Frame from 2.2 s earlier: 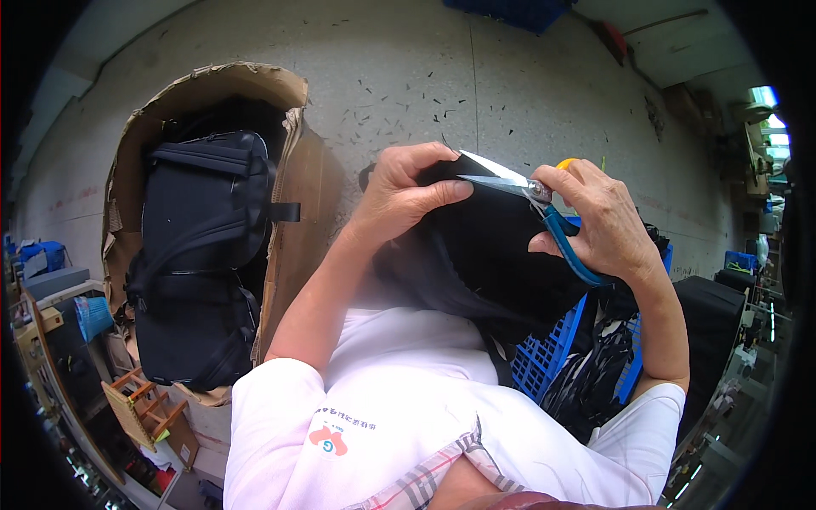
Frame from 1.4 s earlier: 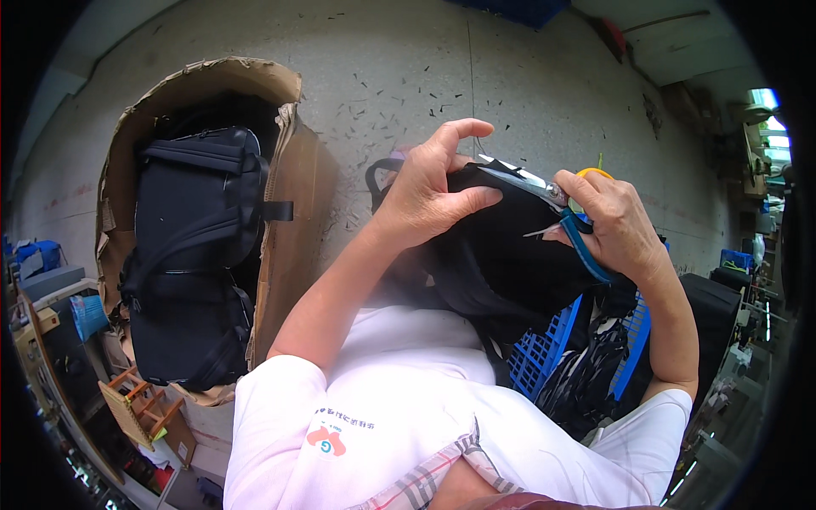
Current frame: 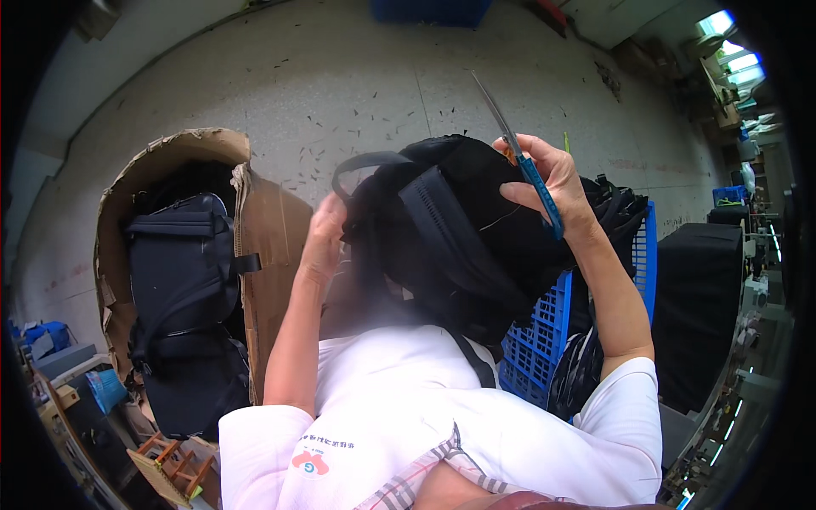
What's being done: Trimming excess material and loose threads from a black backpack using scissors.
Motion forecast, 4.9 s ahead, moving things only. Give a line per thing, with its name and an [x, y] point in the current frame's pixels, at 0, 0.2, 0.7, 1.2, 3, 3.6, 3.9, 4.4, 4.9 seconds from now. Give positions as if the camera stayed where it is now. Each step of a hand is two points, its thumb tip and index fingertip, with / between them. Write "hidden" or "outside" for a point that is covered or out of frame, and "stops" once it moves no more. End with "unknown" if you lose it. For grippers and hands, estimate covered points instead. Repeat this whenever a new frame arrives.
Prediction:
scissors with blue and yellow handles: [519, 153] [581, 128] [582, 215] [575, 216] [606, 210] [575, 247] [556, 234] [552, 231] [549, 228]
black backpack: [453, 236] [460, 200] [428, 185] [422, 177] [465, 148] [440, 259] [441, 262] [429, 265] [425, 271]
left hand: [344, 207]/[346, 187] [341, 164]/[357, 153] [337, 90]/[352, 91] [320, 90]/[336, 89] [357, 175]/[357, 133] [380, 215]/[418, 180] [373, 221]/[411, 184] [361, 228]/[397, 187] [366, 229]/[407, 193]
right hand: [503, 191]/[497, 145] [544, 169]/[547, 111] [563, 261]/[568, 187] [553, 248]/[562, 193] [574, 201]/[586, 171] [554, 297]/[574, 236] [536, 273]/[558, 220] [536, 266]/[552, 224] [536, 258]/[551, 217]

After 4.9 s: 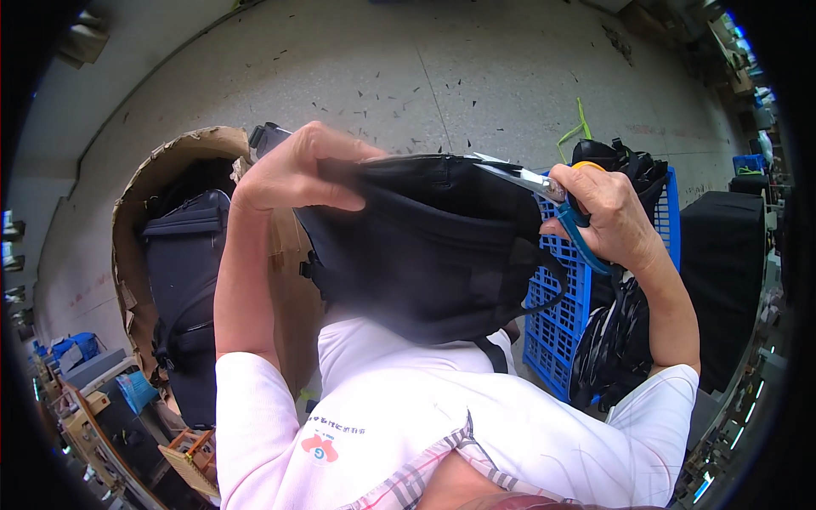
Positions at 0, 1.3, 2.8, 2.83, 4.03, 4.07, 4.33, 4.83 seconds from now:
scissors with blue and yellow handles: [553, 191] [540, 192] [521, 162] [523, 159] [551, 181] [549, 179] [536, 172] [556, 143]
left hand: [353, 206]/[392, 165] [351, 224]/[388, 174] [322, 174]/[313, 148] [295, 174]/[294, 153] [264, 165]/[262, 140] [263, 165]/[261, 140] [265, 167]/[263, 142] [277, 167]/[275, 141]
right hand: [541, 225]/[554, 179] [540, 266]/[537, 191] [506, 204]/[494, 155] [509, 204]/[496, 155] [546, 239]/[556, 176] [546, 238]/[556, 174] [531, 231]/[545, 166] [535, 211]/[542, 135]

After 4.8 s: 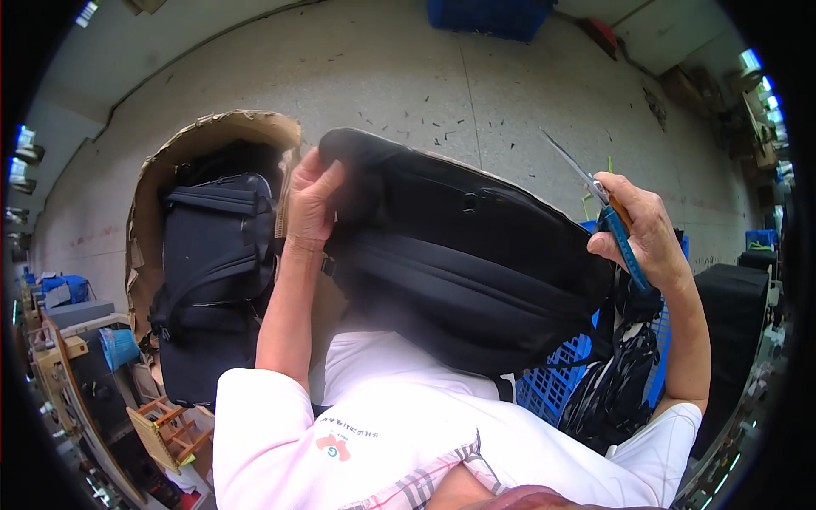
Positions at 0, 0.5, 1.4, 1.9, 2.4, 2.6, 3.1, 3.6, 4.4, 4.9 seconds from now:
scissors with blue and yellow handles: [603, 201] [540, 176] [270, 46] [268, 262] [533, 208] [556, 221] [417, 156] [435, 108] [342, 147] [482, 218]
black backpack: [459, 261] [391, 288] [197, 275] [202, 330] [195, 340] [192, 338] [203, 344] stops
left hand: [341, 167]/[343, 141] [357, 171]/[357, 149] [49, 236]/[44, 226] [143, 325]/[128, 318] [272, 289]/[226, 268] [241, 311]/[212, 291] [274, 367]/[241, 353] [265, 293]/[246, 283] [207, 288]/[204, 284] [207, 296]/[205, 300]
right hand: [577, 258]/[590, 192] [526, 224]/[535, 165] [273, 109]/[256, 89] [260, 284]/[256, 261] [508, 207]/[508, 188] [537, 221]/[539, 205] [403, 179]/[395, 142] [425, 124]/[417, 107] [338, 175]/[327, 150] [468, 234]/[468, 207]

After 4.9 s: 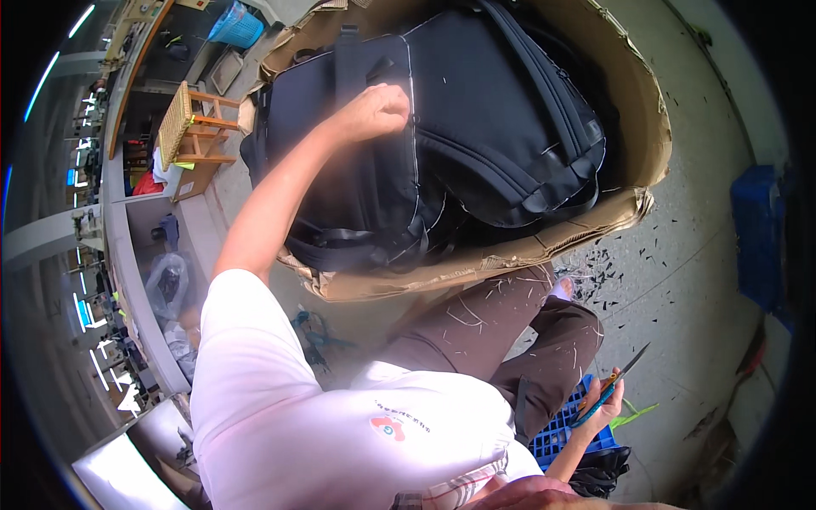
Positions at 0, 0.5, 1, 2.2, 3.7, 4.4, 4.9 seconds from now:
scissors with blue and yellow handles: [612, 385] [595, 393] [565, 343] [456, 274] [640, 478] [645, 458] [726, 398]
black backpack: [338, 159] [356, 155] [352, 157] [306, 235] [573, 328] [576, 308] [417, 175]
left hand: [404, 123]/[395, 121] [400, 72]/[379, 38] [367, 48]/[372, 37] [144, 171]/[147, 151] [473, 478]/[590, 458] [524, 442]/[604, 401] [99, 26]/outside
right hand: [596, 377]/[618, 365] [574, 392]/[601, 377] [535, 341]/[577, 310] [430, 312]/[464, 262] [588, 478]/[649, 481] [590, 456]/[654, 460] [704, 393]/[723, 350]

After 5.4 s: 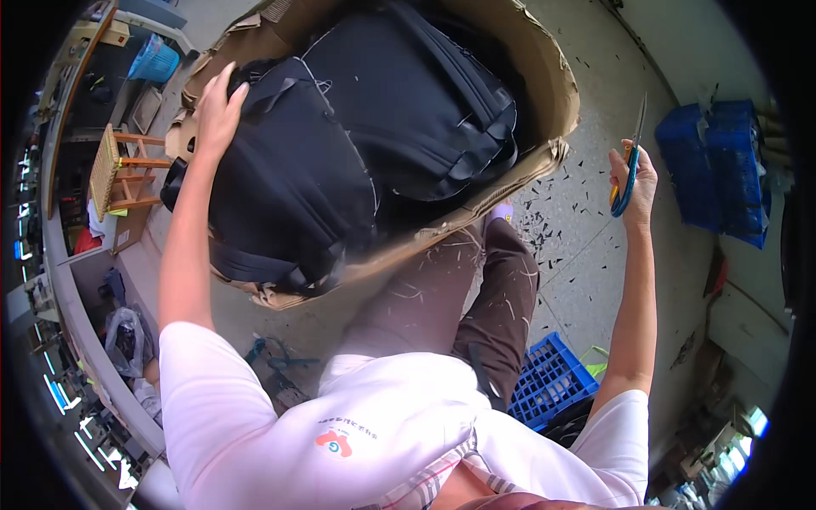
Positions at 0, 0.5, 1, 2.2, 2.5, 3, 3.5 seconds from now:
scissors with blue and yellow handles: [632, 158] [579, 85] hidden hidden hidden [548, 172] [611, 364]
black backpack: [287, 172] [273, 190] [284, 206] [205, 287] [197, 305] [191, 289] [191, 289]
large open cardboard box: [376, 140] [362, 108] [363, 126] [258, 239] [244, 245] stops
left hand: [235, 87]/[224, 66] [299, 286]/[304, 304] [337, 293]/[353, 296] [232, 363]/[238, 366] [247, 371]/[262, 360] [452, 335]/[432, 333] [459, 316]/[446, 276]
right hand: [610, 147]/[616, 140] [570, 91]/[567, 87] [487, 50]/[482, 55] [383, 143]/[383, 149] [368, 147]/[367, 155] [541, 192]/[541, 179] [595, 366]/[601, 363]

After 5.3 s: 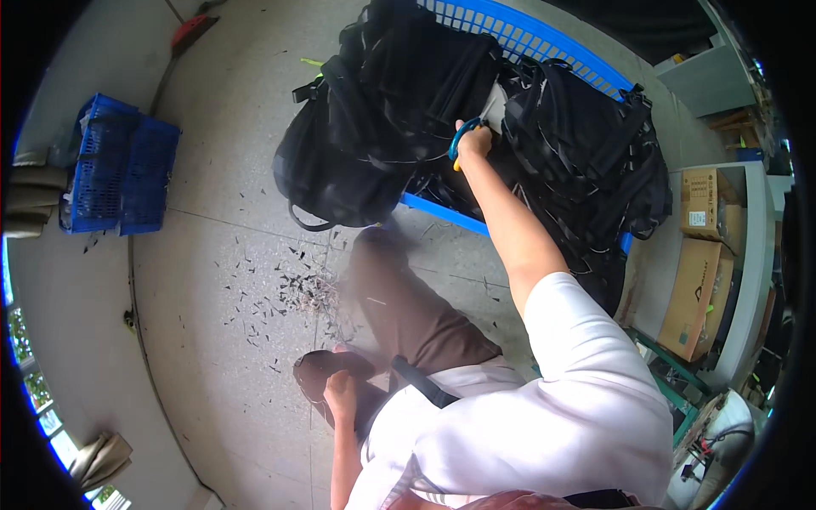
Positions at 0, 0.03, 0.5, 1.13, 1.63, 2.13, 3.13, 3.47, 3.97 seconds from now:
scissors with blue and yellow handles: [474, 127] [472, 127] [483, 106] [486, 267] [443, 412] [380, 371] [308, 402] [306, 403] [288, 417]
black backpack: [436, 83] [436, 83] [440, 66] [399, 187] [256, 392] [316, 416] [329, 412] [317, 417] [314, 422]
left hand: [348, 379]/[344, 372] [348, 380]/[344, 373] [355, 381]/[354, 374] [314, 206]/[334, 205] outside/[160, 496] [202, 404]/[193, 398] [213, 429]/[208, 427] [217, 435]/[213, 432] [225, 440]/[220, 432]
right hand: [459, 125]/[466, 127] [459, 125]/[467, 126] [470, 105]/[477, 108] [451, 284]/[465, 254] [418, 417]/[441, 431] [384, 403]/[364, 370] [336, 436]/[298, 386] [331, 430]/[303, 392] [316, 440]/[288, 409]

